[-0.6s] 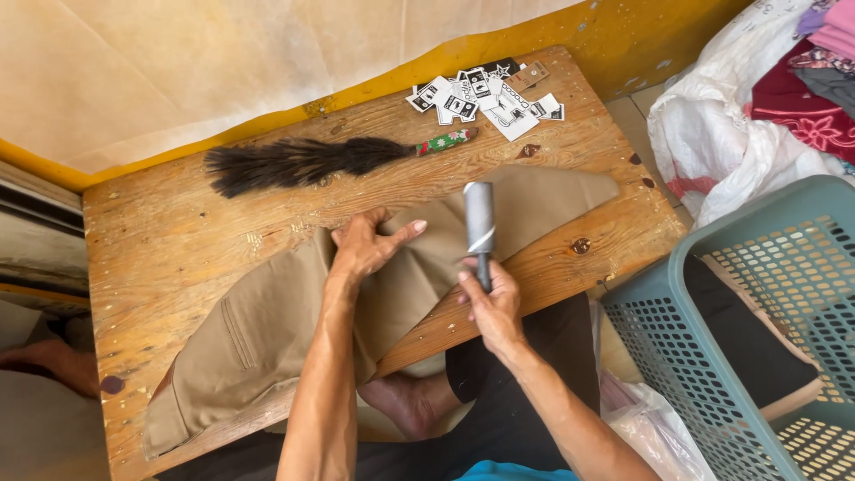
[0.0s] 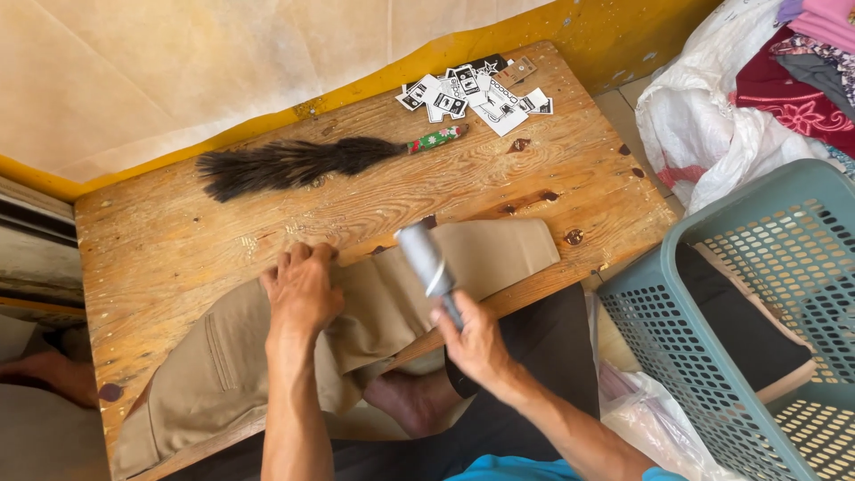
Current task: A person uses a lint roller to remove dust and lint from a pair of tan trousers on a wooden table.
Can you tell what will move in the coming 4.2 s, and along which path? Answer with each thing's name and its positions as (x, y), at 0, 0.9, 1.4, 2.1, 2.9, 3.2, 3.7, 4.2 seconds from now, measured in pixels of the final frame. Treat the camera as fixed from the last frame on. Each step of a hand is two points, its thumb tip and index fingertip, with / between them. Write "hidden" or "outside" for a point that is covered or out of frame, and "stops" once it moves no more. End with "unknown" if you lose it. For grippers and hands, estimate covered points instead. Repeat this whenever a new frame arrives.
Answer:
grey lint roller: (430, 270) (508, 236) (494, 232) (408, 272) (459, 247) (453, 266) (422, 315) (573, 243)
tan trousers: (327, 321) (340, 314) (345, 312) (329, 317) stops
left hand: (340, 294)/(335, 258) (488, 221)/(484, 213) (443, 248)/(430, 229) (401, 323)/(367, 277) (409, 335)/(355, 273) (414, 341)/(353, 273) stops
right hand: (439, 313)/(437, 310) (483, 270)/(483, 267) (476, 264)/(476, 263) (433, 306)/(432, 299) (484, 289)/(476, 291) (478, 302)/(474, 304) (456, 352)/(449, 350) (576, 283)/(578, 278)

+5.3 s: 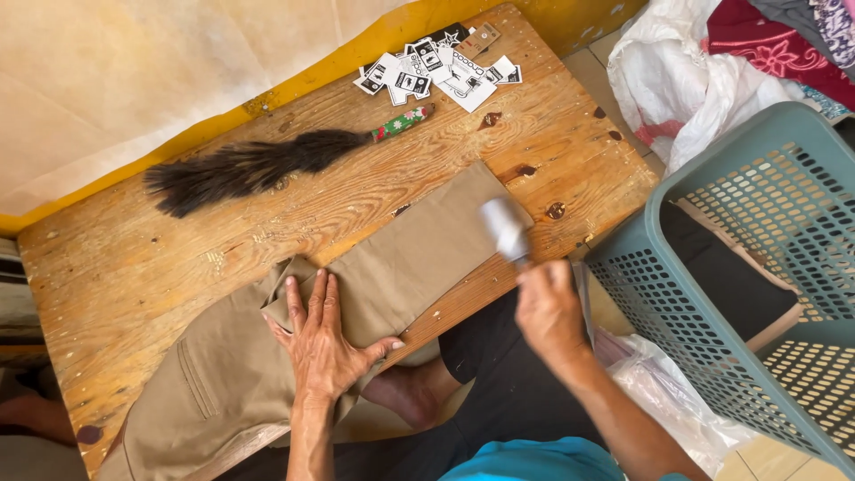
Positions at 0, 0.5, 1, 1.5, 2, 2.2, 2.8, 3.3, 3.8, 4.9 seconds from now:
grey lint roller: (510, 239) (394, 287) (367, 289) (396, 252) (377, 300) (446, 242) (458, 256) (366, 230) (435, 182) (484, 209)
tan trousers: (307, 325) (307, 325) (307, 325) (307, 325) (307, 325) (307, 325) (307, 325) (307, 325) (345, 302) (347, 294)
left hand: (400, 344)/(329, 277) (400, 344)/(327, 278) (398, 345)/(326, 280) (397, 345)/(325, 280) (397, 344)/(326, 277) (397, 343)/(327, 277) (397, 344)/(327, 279) (393, 345)/(327, 283) (353, 319)/(301, 279) (380, 326)/(331, 274)
right hand: (527, 278)/(526, 283) (427, 317)/(426, 316) (400, 316)/(399, 315) (421, 279)/(427, 276) (417, 328)/(409, 324) (470, 277)/(473, 282) (481, 297)/(481, 300) (381, 270)/(382, 263) (450, 217)/(457, 216) (494, 259)/(495, 248)

